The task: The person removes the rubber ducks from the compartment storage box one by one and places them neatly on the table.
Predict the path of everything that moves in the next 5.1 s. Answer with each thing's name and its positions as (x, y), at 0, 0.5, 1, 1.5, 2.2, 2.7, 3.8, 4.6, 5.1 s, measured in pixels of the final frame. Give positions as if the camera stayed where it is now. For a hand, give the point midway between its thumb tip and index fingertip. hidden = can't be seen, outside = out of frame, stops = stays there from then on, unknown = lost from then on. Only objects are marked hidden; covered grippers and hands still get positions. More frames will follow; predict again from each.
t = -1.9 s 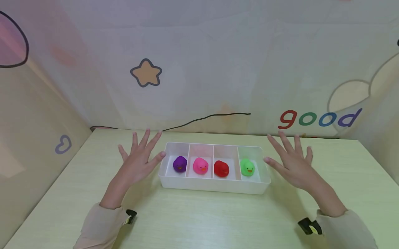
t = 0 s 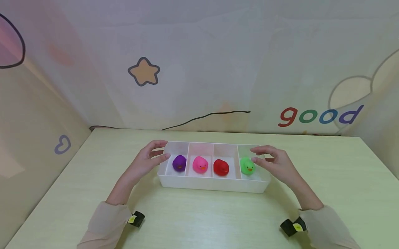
green rubber duck: (247, 166) (247, 166) (247, 166) (248, 166) (253, 156) (263, 149) (277, 158) (274, 164) (274, 165)
right hand: (250, 152) (246, 159) (244, 163) (245, 163) (253, 153) (264, 147) (274, 154) (272, 160) (272, 161)

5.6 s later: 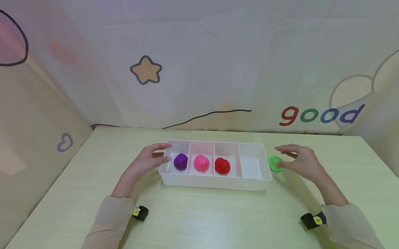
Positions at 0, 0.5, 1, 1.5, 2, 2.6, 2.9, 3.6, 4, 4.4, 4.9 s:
right hand: (273, 154) (269, 151) (260, 152) (248, 154) (239, 155) (230, 157) (227, 158) (222, 165) (222, 164) (224, 162) (229, 159)

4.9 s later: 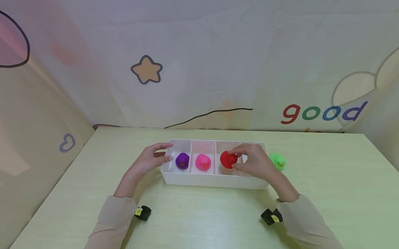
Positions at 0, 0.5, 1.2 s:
red rubber duck: (229, 160) (235, 153) (253, 149)
right hand: (231, 158) (238, 151) (254, 146)

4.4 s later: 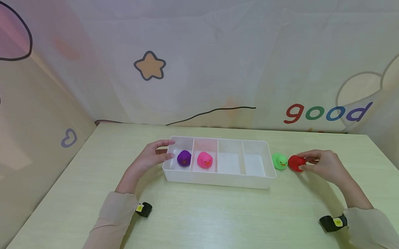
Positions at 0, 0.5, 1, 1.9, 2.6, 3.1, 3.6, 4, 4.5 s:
right hand: (294, 159) (294, 161) (294, 157) (269, 151) (240, 151) (222, 152) (210, 154) (206, 156) (206, 158)

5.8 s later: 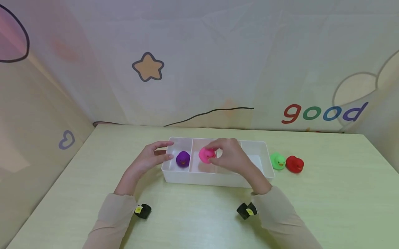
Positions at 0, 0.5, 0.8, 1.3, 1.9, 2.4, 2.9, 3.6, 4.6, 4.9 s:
pink rubber duck: (207, 155) (213, 150) (220, 149) (235, 148) (255, 152) (270, 153) (282, 158) (283, 168) (283, 179) (283, 179)
right hand: (208, 153) (216, 147) (223, 147) (237, 146) (256, 150) (269, 151) (280, 155) (282, 165) (279, 174) (279, 175)

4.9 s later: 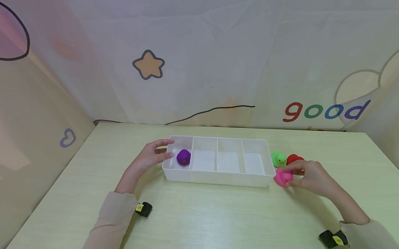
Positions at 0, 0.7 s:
right hand: (280, 174) (280, 163)

